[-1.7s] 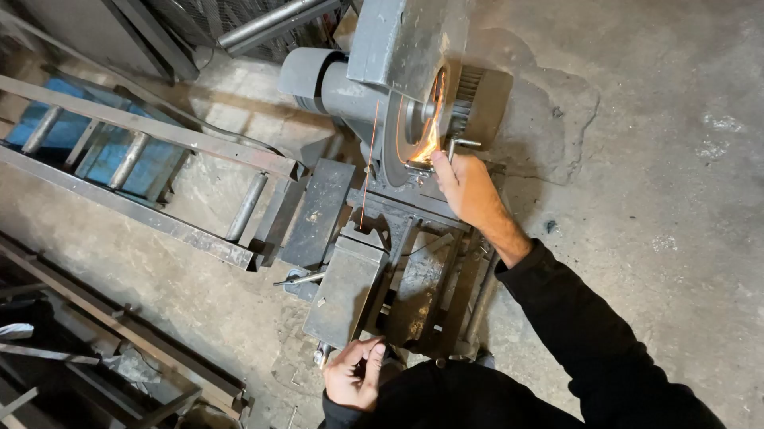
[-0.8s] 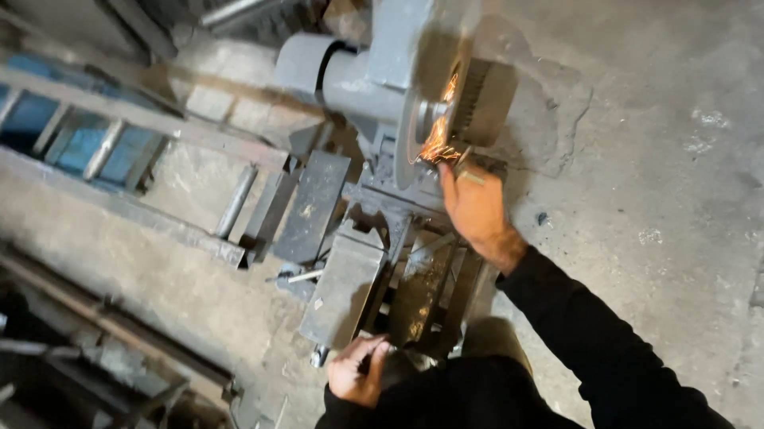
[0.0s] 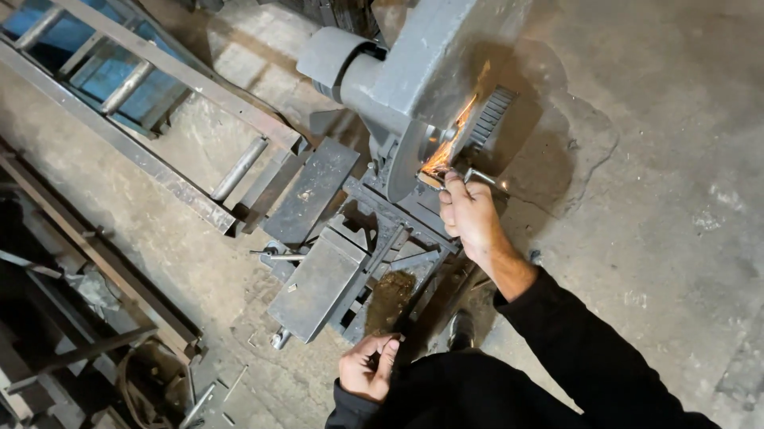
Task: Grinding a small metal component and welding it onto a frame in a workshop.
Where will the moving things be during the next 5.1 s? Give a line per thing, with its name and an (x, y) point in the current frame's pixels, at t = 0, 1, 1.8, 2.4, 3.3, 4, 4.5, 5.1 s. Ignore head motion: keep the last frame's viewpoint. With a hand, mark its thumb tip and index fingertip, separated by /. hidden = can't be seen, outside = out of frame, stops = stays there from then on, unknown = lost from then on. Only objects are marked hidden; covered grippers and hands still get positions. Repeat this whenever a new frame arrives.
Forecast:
small bent metal handle with square end: (455, 184) (453, 180) (457, 245) (439, 270) (450, 256) (430, 213) (430, 206) (432, 203)
left hand: (395, 344)/(396, 343) (390, 340)/(391, 340) (406, 313)/(399, 290) (424, 305)/(425, 283) (422, 245)/(439, 237) (414, 202)/(426, 216) stops
right hand: (450, 177)/(447, 198) (445, 181)/(446, 204) (457, 240)/(467, 268) (451, 253)/(432, 267) (428, 263)/(444, 263) (435, 221)/(447, 215) (437, 219)/(449, 215) (427, 192)/(433, 225)

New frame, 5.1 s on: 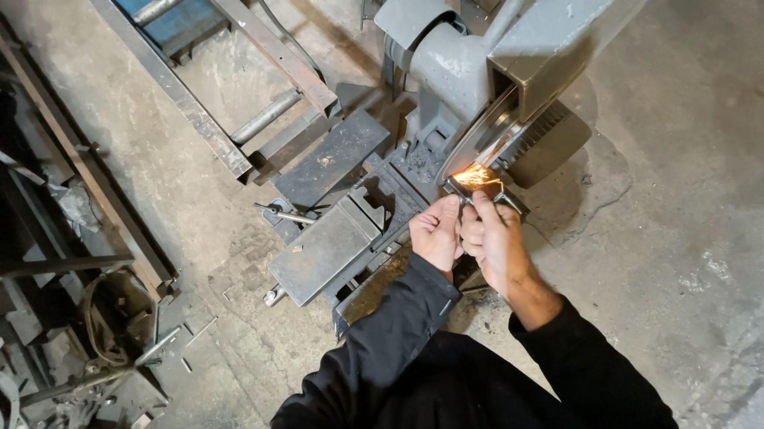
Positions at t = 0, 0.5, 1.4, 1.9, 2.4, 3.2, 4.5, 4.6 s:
small bent metal handle with square end: (474, 200) (468, 206) (468, 207) (467, 201) (476, 202) (507, 249) (460, 211) (462, 211)
left hand: (450, 194)/(463, 209) (449, 198)/(461, 210) (450, 202)/(464, 214) (454, 197)/(469, 212) (450, 200)/(464, 218) (478, 259)/(492, 242) (454, 197)/(463, 214) (451, 197)/(463, 213)
right hand: (475, 188)/(474, 223) (467, 218)/(475, 207) (463, 216)/(478, 217) (473, 194)/(478, 221) (461, 206)/(467, 215) (504, 244)/(484, 268) (475, 211)/(482, 213) (473, 215)/(481, 218)

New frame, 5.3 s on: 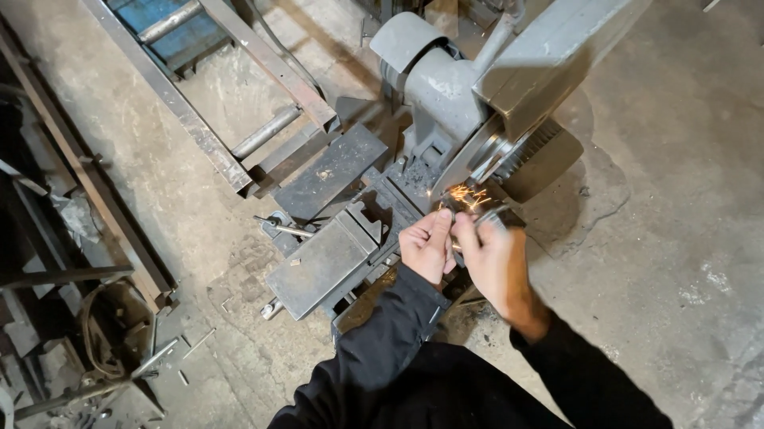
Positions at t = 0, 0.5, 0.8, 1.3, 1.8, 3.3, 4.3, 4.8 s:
small bent metal handle with square end: (470, 218) (468, 213) (462, 210) (461, 221) (461, 212) (491, 307) (517, 306) (518, 309)
left hand: (444, 210)/(458, 229) (443, 212)/(458, 224) (446, 214)/(459, 225) (444, 214)/(458, 229) (451, 213)/(463, 219) (462, 323)/(468, 304) (497, 321)/(503, 304) (496, 316)/(507, 305)
right hand: (460, 220)/(459, 240) (461, 216)/(456, 235) (468, 206)/(468, 234) (463, 234)/(467, 227) (473, 209)/(467, 231) (485, 311)/(462, 298) (512, 310)/(486, 293) (522, 314)/(511, 322)

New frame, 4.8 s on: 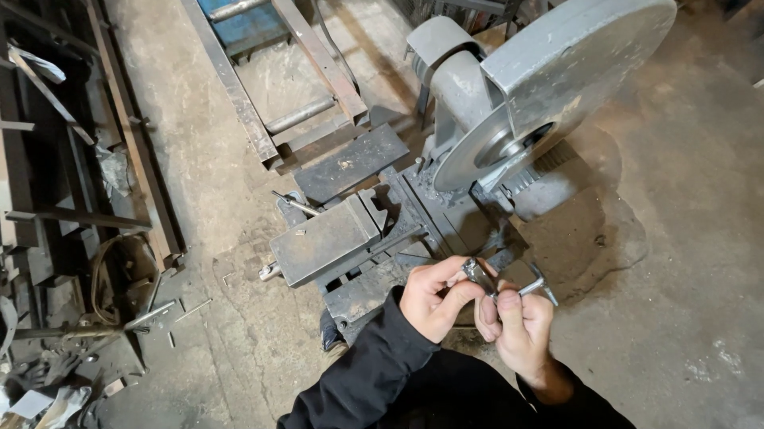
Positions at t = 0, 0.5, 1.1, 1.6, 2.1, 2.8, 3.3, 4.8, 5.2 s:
small bent metal handle with square end: (499, 287) (496, 291) (442, 307) (378, 406) outside outside hidden hidden hidden
left hand: (477, 287)/(489, 278) (476, 280)/(481, 267) (423, 291)/(417, 300) (279, 224)/(270, 204) (294, 271)/(296, 241) outside unknown
right hand: (503, 295)/(492, 302) (479, 290)/(490, 288) (435, 304)/(439, 301) (390, 410)/(378, 407) outside outside unknown

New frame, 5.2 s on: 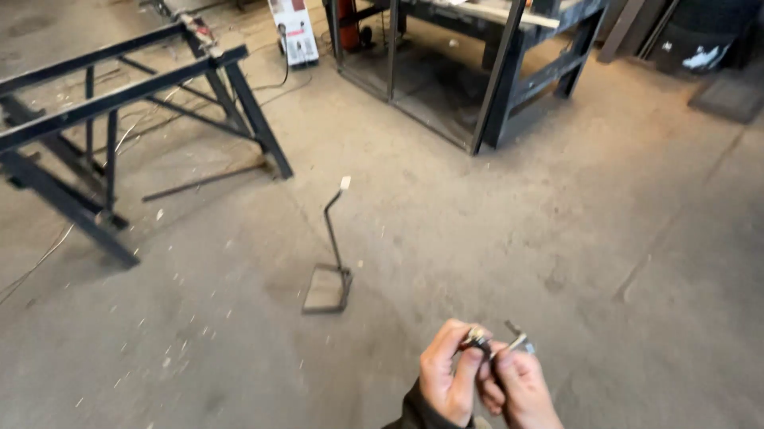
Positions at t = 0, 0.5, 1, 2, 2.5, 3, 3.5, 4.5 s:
small bent metal handle with square end: (492, 346) (406, 131) (384, 46) outside outside outside outside outside
left hand: (476, 349)/(487, 337) (405, 131)/(407, 127) (377, 32)/(383, 33) outside outside outside outside outside

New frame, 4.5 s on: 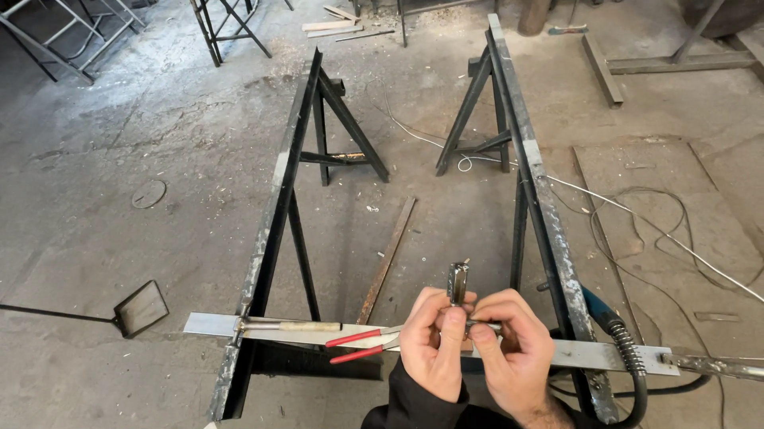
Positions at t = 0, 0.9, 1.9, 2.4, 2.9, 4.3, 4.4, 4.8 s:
small bent metal handle with square end: (462, 300) (326, 311) outside outside hidden hidden hidden hidden
left hand: (463, 314)/(470, 303) (322, 317)/(339, 316) outside unknown
right hand: (470, 329)/(474, 322) (484, 328)/(486, 317) outside outside unknown

